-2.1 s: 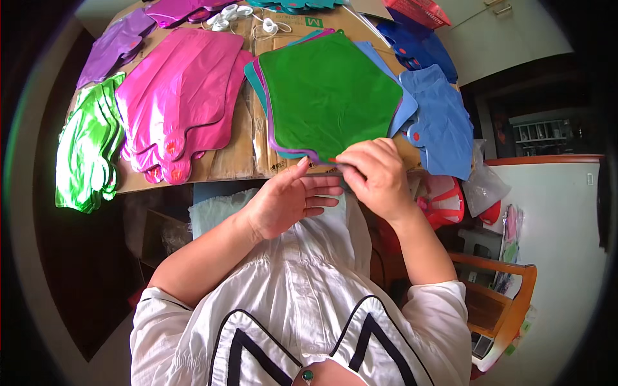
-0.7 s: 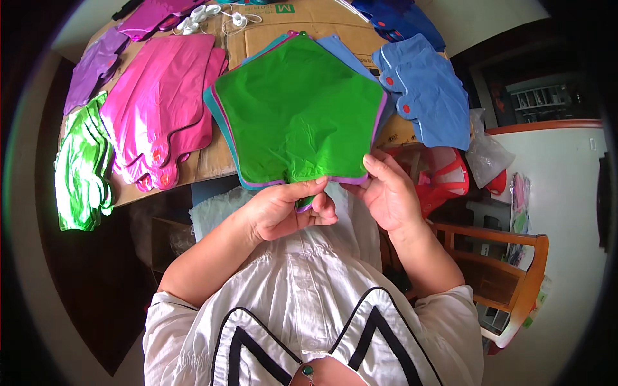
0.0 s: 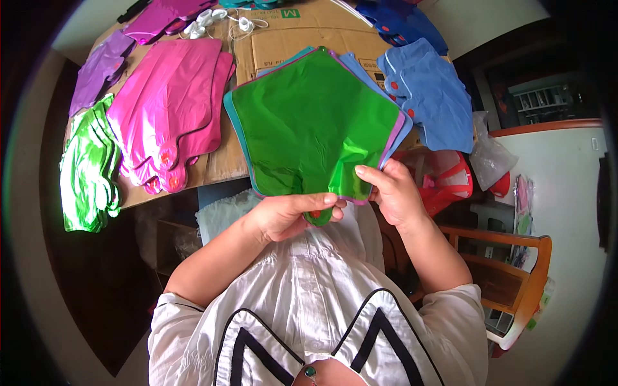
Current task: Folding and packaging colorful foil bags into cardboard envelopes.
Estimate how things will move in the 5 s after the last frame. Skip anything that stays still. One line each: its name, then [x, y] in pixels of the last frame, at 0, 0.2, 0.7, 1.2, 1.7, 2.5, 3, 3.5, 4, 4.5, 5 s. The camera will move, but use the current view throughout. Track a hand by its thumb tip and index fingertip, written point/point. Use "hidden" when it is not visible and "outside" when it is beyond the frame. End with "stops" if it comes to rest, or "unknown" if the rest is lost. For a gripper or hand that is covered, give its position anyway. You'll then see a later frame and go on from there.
stack of multicolored foil balloons with green top sheet: [315, 130] [315, 129] [313, 132] [313, 131] [306, 130] [312, 128] [310, 128] [318, 122] [323, 118] [322, 118] [316, 118]
left hand: [330, 194]/[341, 190] [334, 197]/[340, 200] [331, 203]/[337, 207] [348, 206]/[351, 215] [351, 197]/[360, 202] [353, 200]/[360, 201] [353, 197]/[361, 196] [343, 181]/[349, 193] [342, 180]/[354, 189] [340, 175]/[352, 198] [316, 165]/[344, 171]
right hand: [360, 170]/[353, 158] [369, 162]/[362, 152] [375, 148]/[368, 132] [279, 44]/[309, 49] [289, 43]/[314, 45] [292, 45]/[303, 51] [298, 46]/[311, 46] [298, 43]/[308, 49] [323, 43]/[328, 47] [331, 51]/[321, 50] [327, 53]/[310, 47]

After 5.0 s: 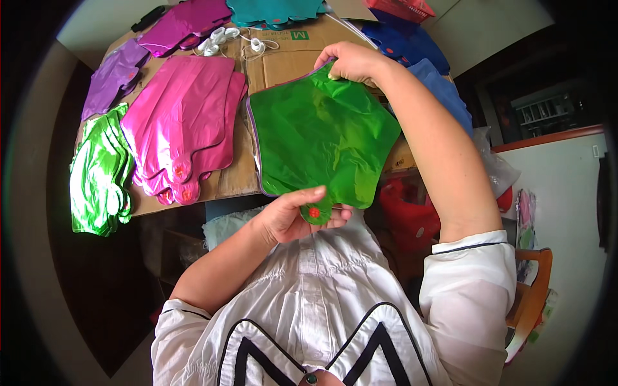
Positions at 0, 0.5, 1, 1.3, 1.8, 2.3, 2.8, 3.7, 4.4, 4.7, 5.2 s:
left hand: [322, 185]/[348, 190] [330, 196]/[346, 200] [335, 194]/[345, 202] [338, 191]/[344, 197] [342, 193]/[349, 200] [339, 189]/[345, 197] [316, 196]/[345, 193] [343, 189]/[354, 193] [339, 186]/[339, 200] [339, 186]/[341, 198] [341, 186]/[344, 196]
right hand: [334, 75]/[317, 69] [333, 75]/[317, 69] [327, 75]/[311, 69] [326, 73]/[312, 65] [313, 64]/[329, 64] [329, 68]/[320, 61] [326, 68]/[315, 62] [327, 61]/[312, 61] [327, 68]/[315, 62] [331, 67]/[315, 65] [321, 62]/[315, 64]

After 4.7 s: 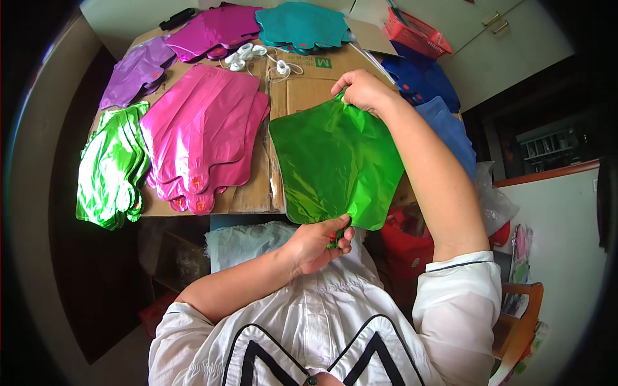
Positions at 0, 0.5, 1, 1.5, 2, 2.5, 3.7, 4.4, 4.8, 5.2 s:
left hand: [345, 214]/[346, 225] [347, 214]/[349, 225] [346, 216]/[348, 226] [349, 218]/[350, 230] [350, 217]/[352, 226] [351, 216]/[353, 226] [348, 216]/[357, 223] [349, 219]/[357, 224] [350, 214]/[356, 219] [349, 213]/[348, 226]

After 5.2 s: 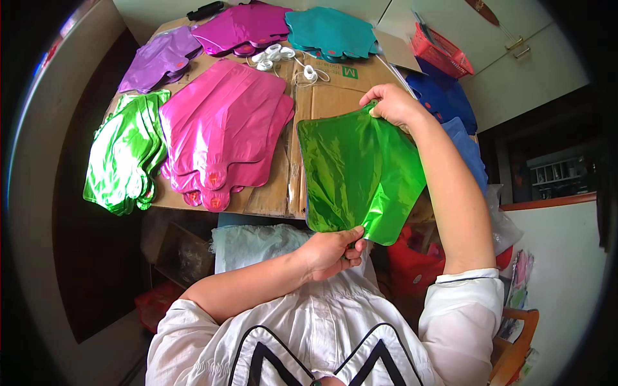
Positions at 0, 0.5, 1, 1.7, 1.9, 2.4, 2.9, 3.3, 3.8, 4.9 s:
stack of multicolored foil balloons with green top sheet: [359, 176] [359, 173] [358, 175] [358, 171] [359, 171] [371, 175] [365, 180] [357, 165] [361, 166] [375, 175]
right hand: [372, 114]/[362, 105] [370, 107]/[363, 99] [340, 105]/[330, 90] [319, 127]/[315, 130] [335, 143]/[335, 141] [371, 159]/[369, 153] [360, 153]/[339, 142] [313, 211]/[309, 206] [323, 201]/[320, 199] [374, 163]/[371, 156]

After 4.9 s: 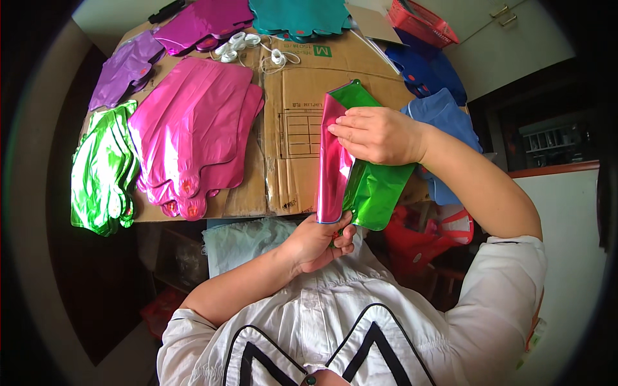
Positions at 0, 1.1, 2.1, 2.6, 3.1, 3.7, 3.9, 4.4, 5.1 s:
stack of multicolored foil balloons with green top sheet: [359, 159] [361, 163] [359, 165] [364, 160] [364, 165] [362, 164] [357, 147] stops
left hand: [350, 210]/[345, 221] [350, 210]/[345, 223] [331, 159]/[336, 136] [323, 205]/[349, 127] [326, 209]/[353, 131] [325, 207]/[344, 126] [324, 178]/[339, 113] [321, 176]/[332, 109] [331, 195]/[330, 109]
right hand: [357, 146]/[354, 139] [355, 147]/[351, 142] [356, 151]/[351, 145] [399, 209]/[412, 208] [398, 166]/[387, 172] [386, 162]/[382, 155] [383, 138]/[381, 132] [384, 157]/[382, 159] [383, 173]/[383, 162]

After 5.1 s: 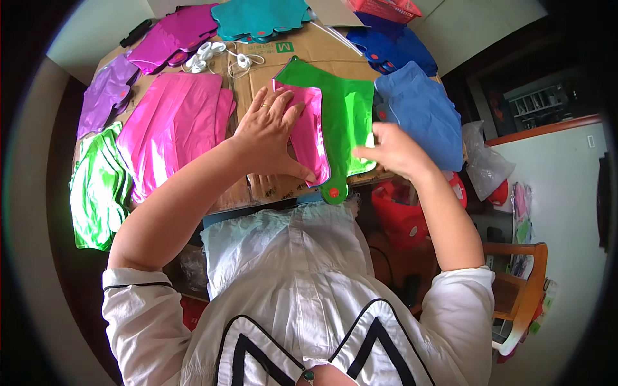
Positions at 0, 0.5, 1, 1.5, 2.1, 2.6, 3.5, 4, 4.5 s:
stack of multicolored foil balloons with green top sheet: [324, 128] [316, 129] [309, 124] [309, 120] [309, 125] [308, 126] [312, 127] [314, 127] [322, 126]
left hand: [310, 178]/[297, 99] [309, 179]/[295, 91] [308, 173]/[294, 90] [299, 166]/[307, 100] unknown
right hand: [358, 151]/[356, 140] [333, 118]/[341, 107] [314, 156]/[307, 131] [306, 155]/[301, 128] [312, 107]/[321, 82] [308, 113]/[317, 86] [326, 172]/[332, 126] [339, 143]/[367, 94] [338, 151]/[335, 135]

